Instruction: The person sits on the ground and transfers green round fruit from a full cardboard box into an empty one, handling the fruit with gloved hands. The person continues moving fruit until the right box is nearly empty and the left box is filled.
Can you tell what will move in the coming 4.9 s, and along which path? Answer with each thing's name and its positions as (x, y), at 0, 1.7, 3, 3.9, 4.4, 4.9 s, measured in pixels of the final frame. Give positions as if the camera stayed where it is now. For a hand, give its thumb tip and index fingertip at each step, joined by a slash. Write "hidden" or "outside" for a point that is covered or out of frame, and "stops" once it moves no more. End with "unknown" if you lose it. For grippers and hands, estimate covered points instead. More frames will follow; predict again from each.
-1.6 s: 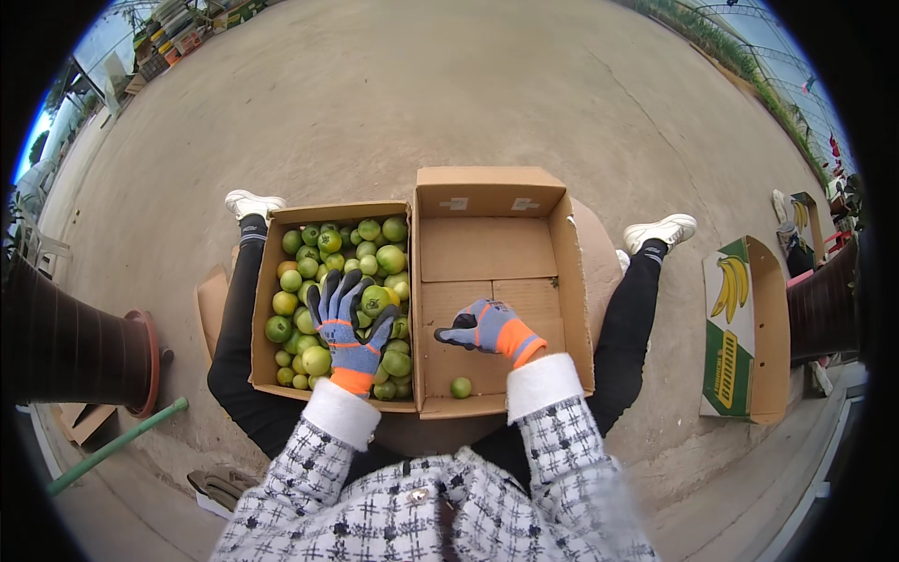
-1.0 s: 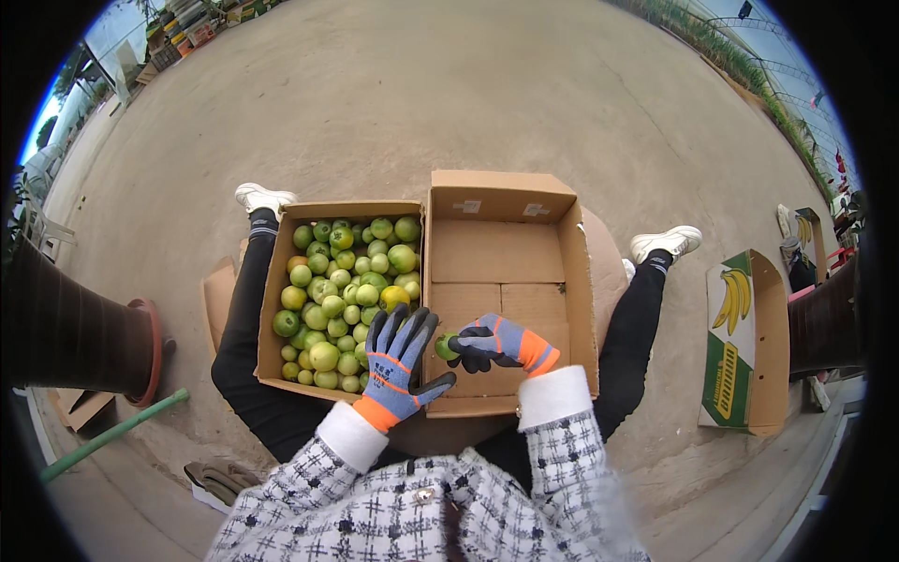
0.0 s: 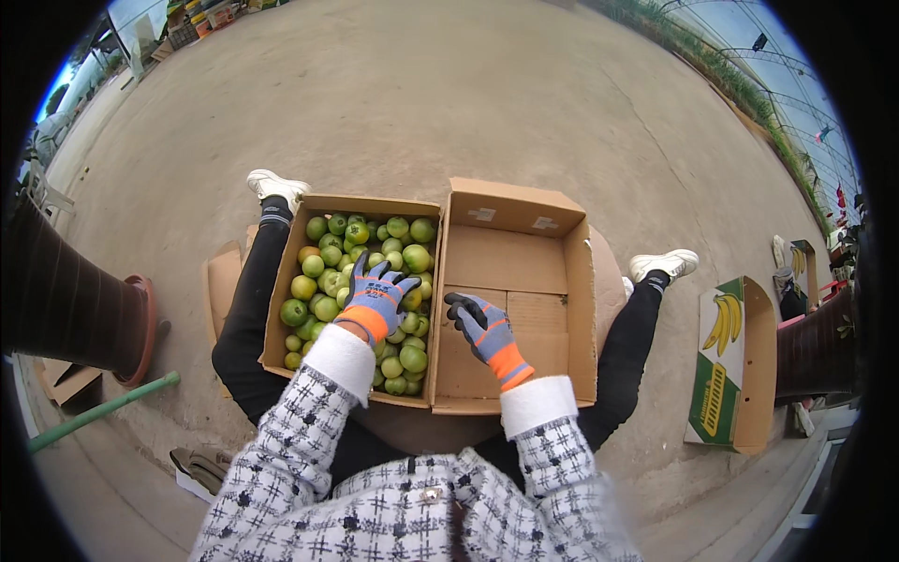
large yellow-green tomato: (409, 298) (537, 240) stops
small pale green tomato: hidden (525, 287) (510, 318) hidden hidden hidden
green tomato: hidden hidden (405, 333) (504, 300) (496, 305) hidden
light green tomato: hidden hidden hidden hidden (493, 285) (535, 300)
ribbed green tomato: (386, 281) (386, 281) (386, 281) (386, 281) (405, 288) (424, 295)
left hand: (402, 315)/(411, 280) (423, 348)/(415, 312) (403, 331)/(399, 323) (390, 310)/(378, 280) (408, 297)/(384, 256) (426, 311)/(402, 263)
right hand: (455, 311)/(450, 295) (537, 280)/(505, 285) (429, 352)/(435, 287) (477, 296)/(506, 267) (472, 294)/(493, 262) (443, 322)/(455, 270)

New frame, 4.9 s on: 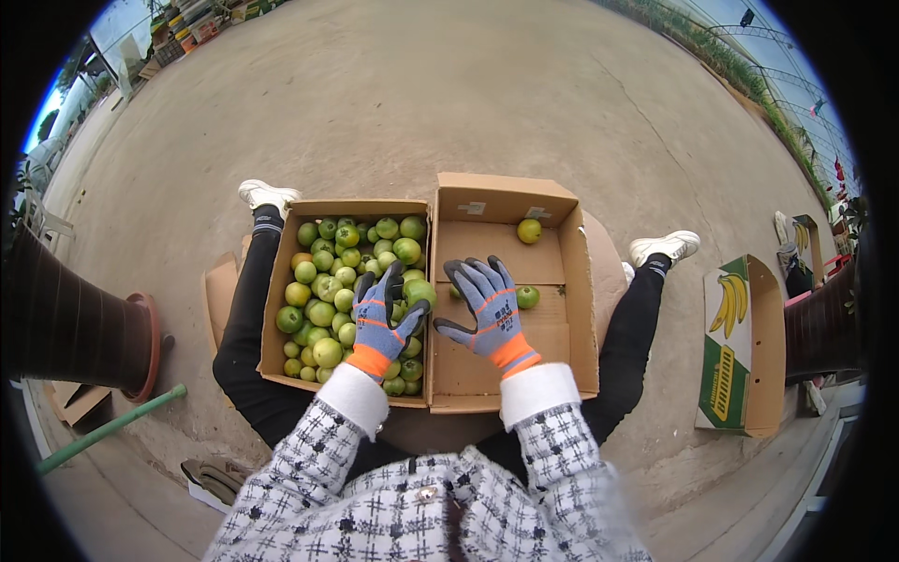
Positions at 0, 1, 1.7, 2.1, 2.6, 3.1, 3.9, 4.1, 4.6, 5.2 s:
ribbed green tomato: (419, 294) (510, 288) stops
green tomato: hidden (436, 306) (476, 314) stops
small green tomato with stem: hidden hidden hidden (436, 302) (496, 296) (556, 290) stops
pale green tomato: hidden hidden hidden hidden hidden hidden (409, 273) (460, 294) (491, 277) hidden
large green tomato: (406, 250) (406, 250) (406, 250) (406, 250) (406, 250) (406, 250) (406, 250) (406, 250) (408, 250) (481, 278)
left hand: (422, 310)/(396, 263) (436, 311)/(431, 294) (393, 297)/(376, 270) (450, 315)/(433, 278) (409, 281)/(390, 254) (443, 306)/(434, 286) (409, 279)/(399, 268) (438, 292)/(435, 281) (412, 271)/(400, 235) (433, 301)/(426, 269)
right hand: (439, 320)/(448, 267) (440, 322)/(438, 279) (483, 285)/(506, 250) (443, 324)/(441, 282) (527, 284)/(550, 268) (444, 321)/(442, 277) (451, 311)/(461, 264) (453, 309)/(458, 270) (483, 283)/(500, 252) (462, 298)/(492, 251)

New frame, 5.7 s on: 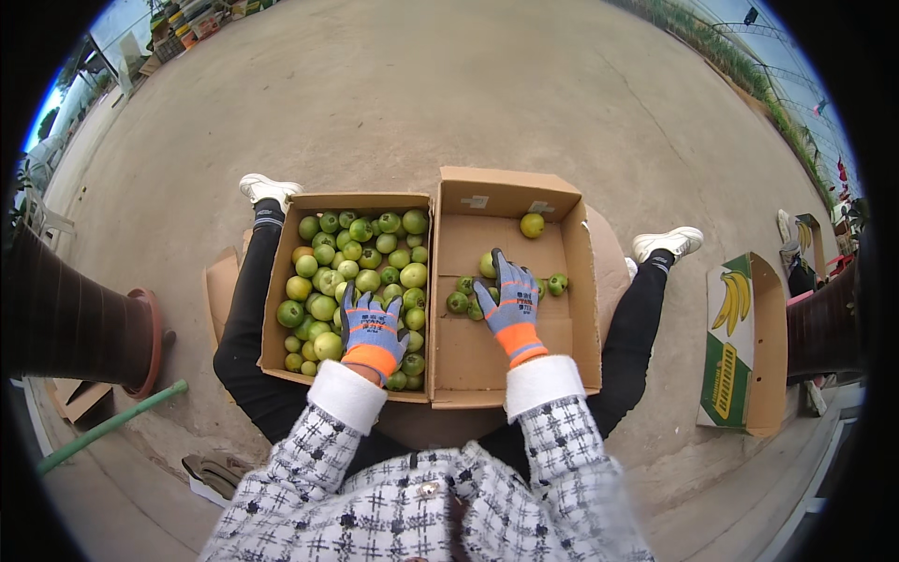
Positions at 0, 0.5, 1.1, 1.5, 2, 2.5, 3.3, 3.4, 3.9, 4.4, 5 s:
small light green tomato: hidden hidden hidden (439, 300) (535, 258) (541, 249) stops
yellowish green tomato: hidden hidden hidden hidden hidden (459, 294) (529, 263) stops
light green tomato: hidden hidden hidden hidden hidden hidden (454, 303) (485, 280) hidden hidden hidden
left hand: (406, 338)/(392, 301) (431, 314)/(415, 277) (400, 314)/(387, 285) (436, 313)/(430, 292) (420, 326)/(408, 299) (426, 301)/(427, 284) (445, 310)/(435, 268) (422, 298)/(413, 260) (404, 322)/(390, 293) (441, 318)/(436, 293) (386, 329)/(371, 294)
right hand: (475, 286)/(499, 249) (427, 341)/(422, 289) (458, 297)/(471, 255) (440, 321)/(440, 272) (512, 266)/(540, 244) (447, 309)/(453, 263) (445, 318)/(450, 274) (468, 289)/(490, 249) (531, 263)/(571, 242) (451, 307)/(458, 263) (489, 278)/(514, 243)

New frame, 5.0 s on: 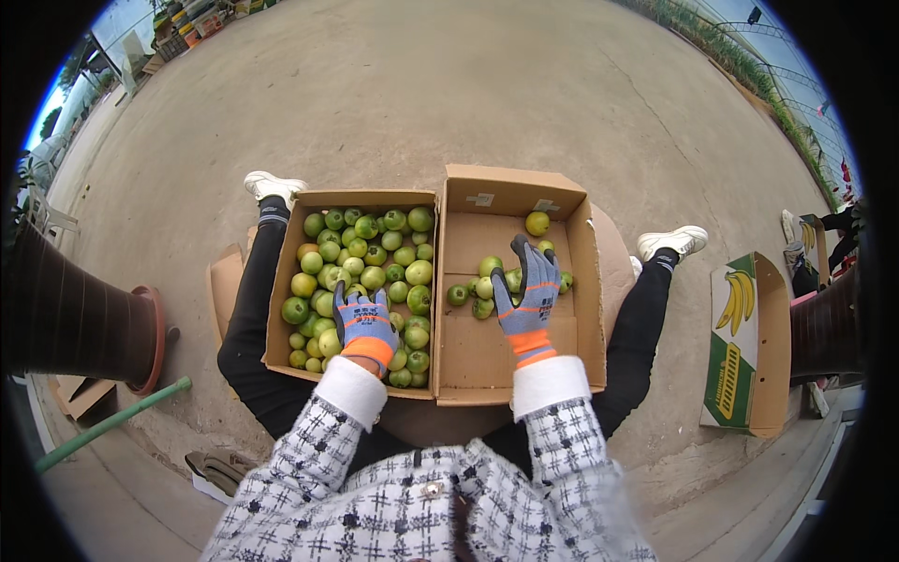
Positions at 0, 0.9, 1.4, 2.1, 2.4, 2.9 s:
pale green tomato: hidden (552, 281) (560, 304) stops
green tomato: hidden hidden (452, 293) (514, 294) hidden hidden
green tomato: hidden hidden hidden (427, 322) (485, 278) (470, 265)
left hand: (391, 326)/(377, 292) (423, 353)/(413, 325) (428, 312)/(426, 292) (423, 321)/(415, 287) (409, 316)/(398, 275) (394, 330)/(368, 298)
right hand: (494, 276)/(519, 242) (538, 260)/(571, 246) (445, 316)/(452, 270) (434, 338)/(432, 288) (467, 293)/(488, 249) (469, 291)/(484, 253)

